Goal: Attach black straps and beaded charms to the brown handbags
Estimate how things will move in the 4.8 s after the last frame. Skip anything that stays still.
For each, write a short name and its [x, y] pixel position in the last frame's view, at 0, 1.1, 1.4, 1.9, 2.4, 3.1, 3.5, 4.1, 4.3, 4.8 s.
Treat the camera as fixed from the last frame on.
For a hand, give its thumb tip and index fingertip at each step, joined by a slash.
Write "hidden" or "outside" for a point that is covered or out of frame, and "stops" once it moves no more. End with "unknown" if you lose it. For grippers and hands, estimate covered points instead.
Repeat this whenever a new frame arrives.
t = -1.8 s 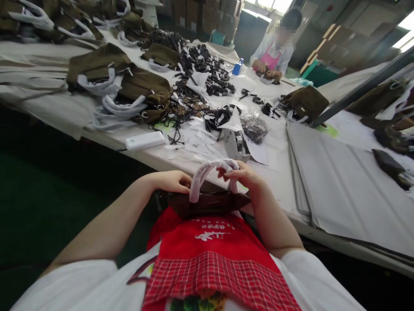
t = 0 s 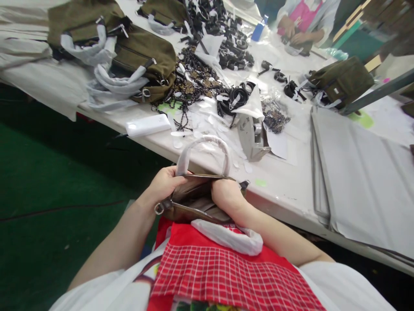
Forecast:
brown handbag with white-wrapped handles: [197, 200] [200, 197] [201, 198] [201, 202] [205, 204] [210, 199] [213, 198] [216, 208] [213, 206] [206, 199]
left hand: [191, 181]/[191, 176] [193, 175]/[191, 170] [194, 175]/[191, 170] [201, 175]/[200, 173] [212, 185]/[212, 188] [199, 186]/[200, 183] [202, 187]/[212, 184] [205, 197]/[206, 200] [204, 193]/[205, 197] [212, 179]/[210, 185]
right hand: [212, 187]/[210, 191] [267, 187]/[263, 186] [269, 187]/[262, 185] [205, 187]/[203, 190] [215, 189]/[211, 192] [185, 210]/[179, 209] [193, 197]/[196, 200] [206, 196]/[211, 204] [206, 186]/[207, 191] [213, 181]/[208, 192]

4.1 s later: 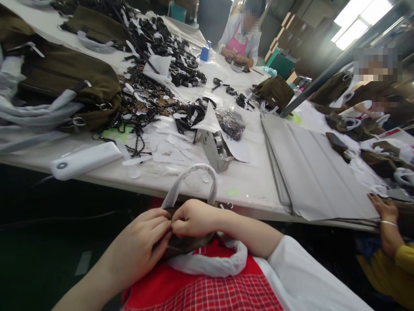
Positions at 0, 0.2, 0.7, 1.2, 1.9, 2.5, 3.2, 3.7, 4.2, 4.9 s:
brown handbag with white-wrapped handles: [189, 238] [185, 238] [179, 229] [191, 220] [199, 215] [192, 223] [182, 221] [183, 219] [182, 221] [173, 225]
left hand: [171, 234]/[174, 236] [168, 230]/[173, 231] [178, 208]/[179, 213] [195, 196]/[193, 203] [200, 188]/[200, 191] [202, 201]/[197, 206] [183, 194]/[188, 200] [185, 193]/[189, 201] [183, 200]/[188, 200] [165, 190]/[165, 198]
right hand: [174, 230]/[180, 238] [170, 220]/[174, 224] [182, 207]/[180, 220] [220, 179]/[219, 175] [262, 184]/[259, 187] [249, 178]/[247, 176] [198, 201]/[196, 206] [191, 201]/[191, 206] [188, 200]/[188, 205] [186, 192]/[182, 199]

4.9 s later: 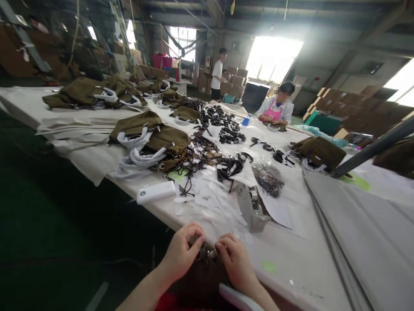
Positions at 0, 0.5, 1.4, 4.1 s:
brown handbag with white-wrapped handles: [201, 281] [201, 281] [215, 266] [226, 274]
coiled black strap: hidden hidden [229, 166] [221, 219]
left hand: [203, 234]/[202, 243] [209, 223]/[208, 229] [225, 169]/[222, 177] [224, 250]/[223, 250]
right hand: [219, 244]/[214, 251] [215, 249]/[208, 258] [233, 254]/[223, 253] [232, 234]/[225, 242]

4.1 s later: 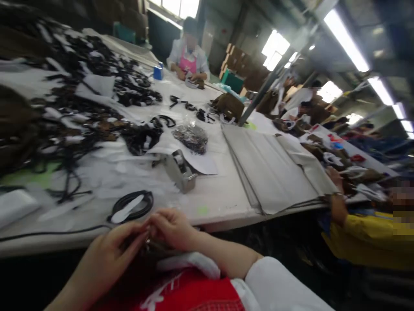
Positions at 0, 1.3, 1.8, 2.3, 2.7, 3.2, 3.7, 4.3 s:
brown handbag with white-wrapped handles: [155, 255] [138, 278] [146, 272] [155, 267] [145, 275] [143, 276] [145, 277] [150, 263]
coiled black strap: [131, 208] [123, 214] [129, 211] [135, 207] [126, 213] [125, 215] [126, 214] [125, 207]
left hand: [144, 238]/[146, 237] [143, 244]/[146, 253] unknown
right hand: [147, 219]/[145, 229] [149, 247]/[138, 253] unknown

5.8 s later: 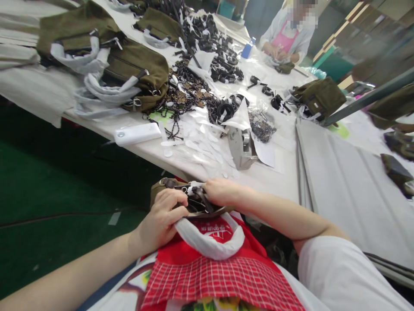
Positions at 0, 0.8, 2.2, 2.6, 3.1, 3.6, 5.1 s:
brown handbag with white-wrapped handles: [194, 200] [187, 200] [181, 194] [194, 193] [184, 188] [185, 188] [188, 185]
coiled black strap: [194, 195] [187, 186] hidden hidden hidden hidden hidden
beaded charm with cord: hidden hidden hidden hidden hidden [170, 109] [222, 189]
left hand: [185, 214]/[188, 219] [169, 216]/[171, 226] [169, 165]/[165, 171] [188, 168]/[185, 171] [178, 118]/[173, 116] [170, 98]/[173, 107] [223, 176]/[221, 171]
right hand: [203, 196]/[205, 197] [194, 184]/[198, 184] [205, 151]/[202, 153] [219, 138]/[216, 140] [201, 183]/[195, 184] [214, 178]/[210, 182] [237, 189]/[233, 199]

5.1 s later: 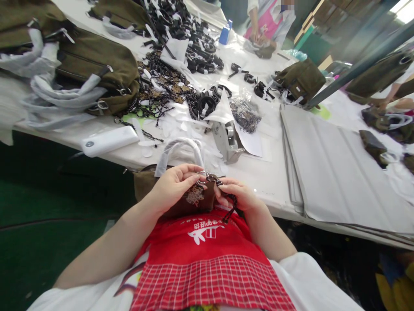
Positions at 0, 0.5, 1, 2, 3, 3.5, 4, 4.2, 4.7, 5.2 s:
beaded charm with cord: [206, 189] [208, 193] [206, 190] [209, 203] [219, 206] [219, 203] [218, 205] [213, 195] [210, 188] [213, 191]
left hand: [204, 176]/[204, 171] [210, 183]/[208, 178] [205, 186]/[203, 172] [209, 188]/[208, 191] [210, 187]/[208, 194] [211, 185]/[210, 193] [211, 186]/[206, 191] [209, 183]/[207, 189] [211, 187]/[212, 179] [211, 186]/[213, 187]
right hand: [220, 187]/[219, 198] [220, 179]/[220, 189] [221, 183]/[221, 195] [213, 186]/[205, 182] [221, 191]/[215, 195] [214, 186]/[213, 192] [211, 189]/[210, 195] [213, 195]/[211, 189] [220, 173]/[226, 157] [216, 185]/[216, 192]

